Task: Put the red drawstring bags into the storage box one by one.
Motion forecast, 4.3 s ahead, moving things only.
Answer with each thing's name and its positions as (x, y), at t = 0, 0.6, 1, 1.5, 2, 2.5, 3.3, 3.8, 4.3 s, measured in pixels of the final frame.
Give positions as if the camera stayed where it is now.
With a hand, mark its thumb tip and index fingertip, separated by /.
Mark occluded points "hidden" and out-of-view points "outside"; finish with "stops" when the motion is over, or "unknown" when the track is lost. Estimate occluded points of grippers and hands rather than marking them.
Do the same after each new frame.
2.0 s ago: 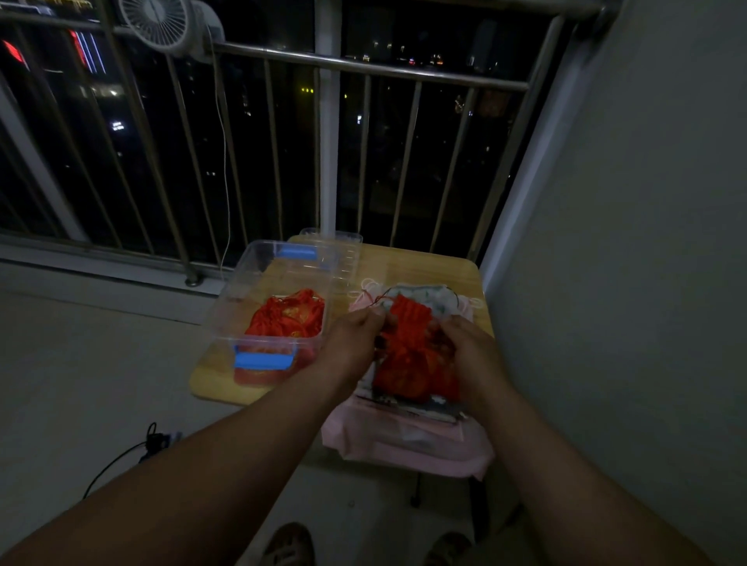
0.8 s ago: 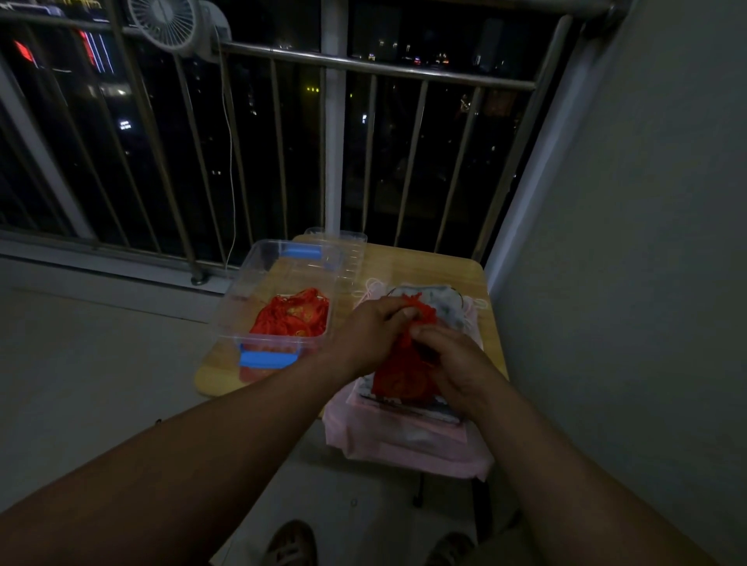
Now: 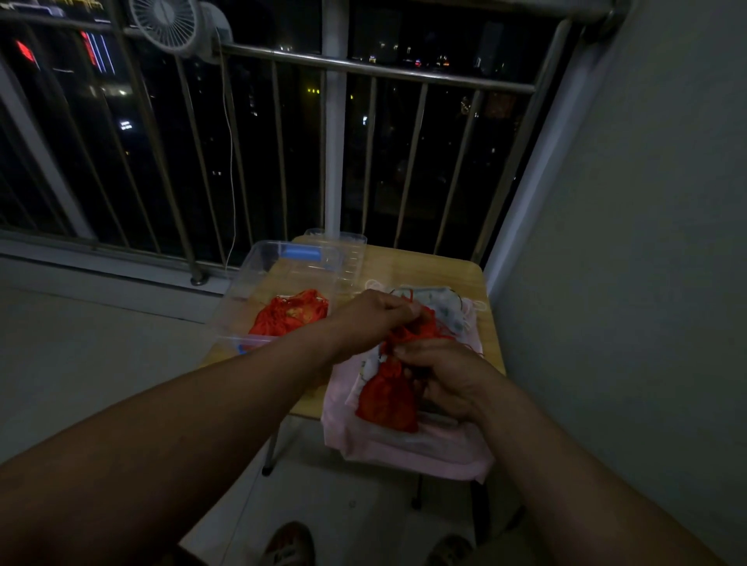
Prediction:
red drawstring bag with gold emblem: (390, 394) (400, 391) (399, 387) (399, 391) (394, 397) (395, 395) (392, 395) (405, 401) (405, 380)
left hand: (416, 304)/(422, 316) (396, 333)/(393, 348) (395, 341)/(393, 352) (395, 356)/(396, 357) (386, 365)/(384, 366) (393, 352)/(398, 358) (400, 348)/(399, 360) (401, 349)/(401, 355) (386, 344)/(390, 353)
right hand: (388, 354)/(380, 348) (400, 351)/(398, 351) (405, 349)/(401, 345) (406, 353)/(403, 353) (399, 355)/(395, 355) (396, 347)/(388, 341) (399, 343)/(392, 340) (402, 342)/(395, 338) (413, 336)/(403, 334)

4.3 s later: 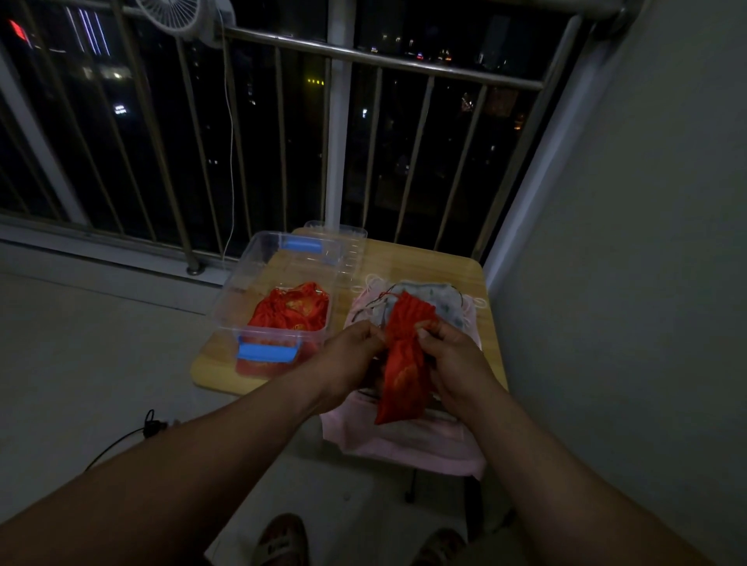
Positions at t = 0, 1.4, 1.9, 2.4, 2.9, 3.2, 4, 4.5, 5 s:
red drawstring bag with gold emblem: (404, 376) (274, 312) stops
red drawstring bag with gold emblem: hidden (406, 350) (422, 351) (427, 348) (408, 385) (395, 398) (408, 384) (430, 389) (423, 381)
left hand: (388, 339)/(391, 349) (315, 263)/(317, 256) (402, 342)/(390, 337) (413, 318)/(415, 338) (406, 349)/(410, 347) (381, 340)/(403, 349) (348, 333)/(374, 337) (422, 316)/(424, 336) (430, 304)/(435, 323)
right hand: (415, 333)/(405, 330) (399, 299)/(391, 310) (443, 356)/(435, 358) (432, 342)/(431, 323) (434, 342)/(420, 339) (425, 345)/(414, 342) (475, 355)/(459, 350) (442, 307)/(430, 289) (439, 327)/(415, 323)

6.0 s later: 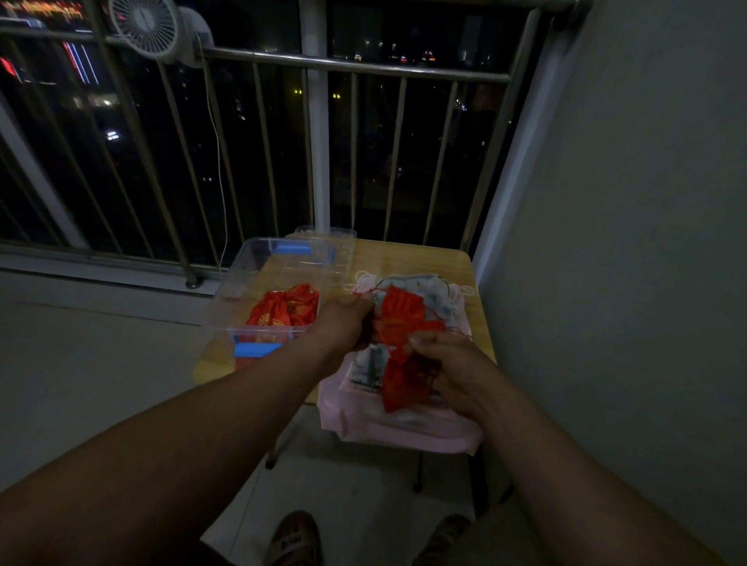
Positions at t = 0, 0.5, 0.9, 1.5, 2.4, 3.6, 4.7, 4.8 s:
red drawstring bag with gold emblem: (405, 376) (393, 370) (399, 367) (403, 367) (400, 371) (400, 370) (299, 257) (295, 252)
left hand: (368, 294)/(380, 317) (409, 295)/(417, 310) (392, 330)/(395, 341) (386, 328)/(388, 343) (381, 350)/(380, 351) (377, 334)/(382, 339) (264, 234)/(261, 237) (255, 233)/(246, 228)
right hand: (408, 342)/(402, 341) (386, 348)/(376, 346) (396, 332)/(389, 339) (394, 331)/(389, 329) (388, 338)/(380, 340) (400, 321)/(389, 324) (303, 250)/(300, 259) (305, 239)/(301, 251)

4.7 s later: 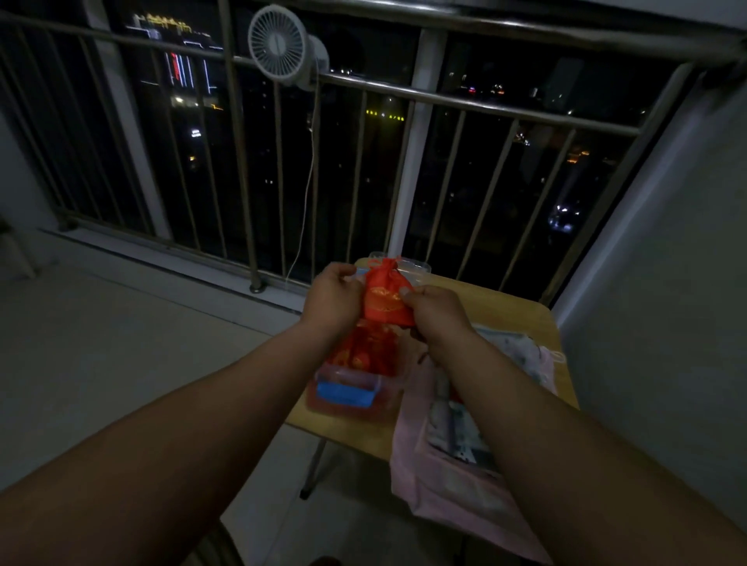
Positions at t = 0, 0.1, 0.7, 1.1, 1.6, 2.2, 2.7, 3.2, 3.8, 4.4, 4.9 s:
red drawstring bag with gold emblem: (388, 295) (383, 288) (382, 335) stops
red drawstring bag with gold emblem: hidden hidden (509, 422) (510, 423) (512, 404) (497, 436) (491, 413) (522, 405) (500, 442) (499, 434) (499, 447)
left hand: (368, 272)/(360, 272) (357, 268)/(344, 259) (471, 337)/(471, 344) (503, 401)/(502, 399) (491, 394)/(508, 388) (481, 370)/(494, 386) (438, 359)/(457, 362) (515, 346)/(524, 357) (508, 334)/(526, 356) (464, 349)/(490, 369) (456, 382)/(472, 393)
right hand: (400, 292)/(396, 302) (401, 279)/(394, 291) (520, 370)/(511, 376) (524, 415)/(525, 420) (527, 379)/(514, 379) (537, 384)/(518, 380) (571, 395)/(552, 398) (551, 343)/(526, 337) (530, 393)/(513, 382) (534, 394)/(520, 385) (539, 394)/(520, 388)

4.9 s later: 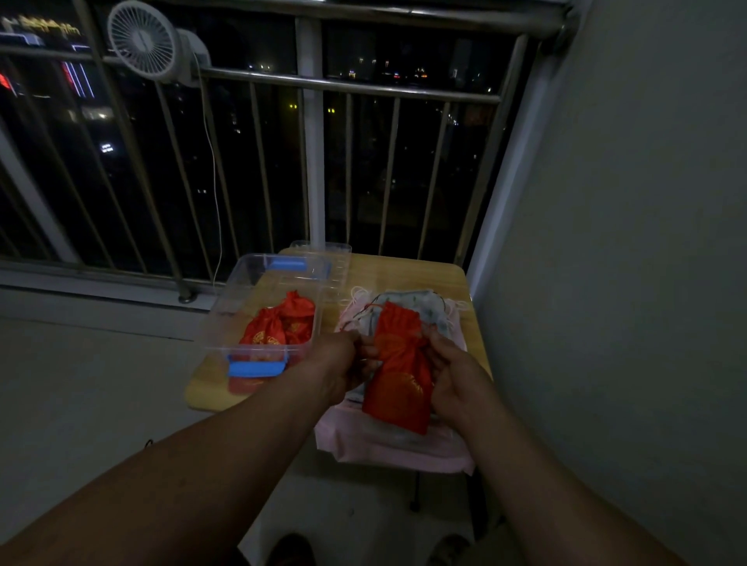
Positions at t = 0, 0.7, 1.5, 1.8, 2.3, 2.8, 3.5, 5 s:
red drawstring bag with gold emblem: (399, 385) (379, 393) (374, 391) (377, 397) (382, 406) (381, 408) (384, 409) (372, 404)
left hand: (356, 338)/(371, 345) (398, 301)/(411, 319) (398, 316)/(404, 331) (386, 360)/(388, 371) (373, 352)/(376, 367) (381, 354)/(386, 365) (383, 375)/(384, 373) (369, 358)/(381, 365)
right hand: (423, 333)/(412, 332) (378, 378)/(371, 372) (385, 370)/(378, 374) (393, 358)/(390, 366) (388, 356)/(388, 365) (393, 358)/(392, 363) (391, 362)/(386, 366) (384, 346)/(379, 351)

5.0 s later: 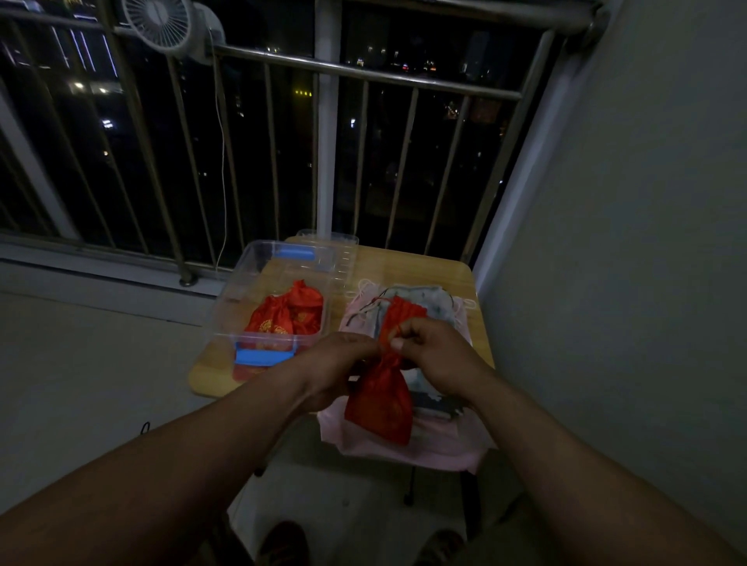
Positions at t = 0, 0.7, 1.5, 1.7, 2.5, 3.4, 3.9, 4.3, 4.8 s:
red drawstring bag with gold emblem: (381, 399) (378, 391) (383, 414) (382, 415) (389, 398) (338, 311) (298, 299) stops
red drawstring bag with gold emblem: (402, 314) (402, 314) (402, 314) (402, 314) (402, 314) (402, 314) (402, 314) (402, 314) (420, 289)
left hand: (380, 353)/(393, 360) (383, 338)/(390, 348) (388, 350)/(392, 362) (391, 346)/(397, 353) (382, 335)/(389, 344) (322, 269)/(319, 272) (272, 243)/(262, 227) (372, 263)/(376, 264) (400, 329)/(402, 329)
right hand: (396, 341)/(391, 346) (391, 335)/(389, 338) (390, 343)/(383, 343) (391, 340)/(385, 339) (400, 328)/(393, 335) (348, 289)/(343, 301) (336, 247)/(336, 263) (436, 298)/(431, 309) (417, 328)/(412, 328)

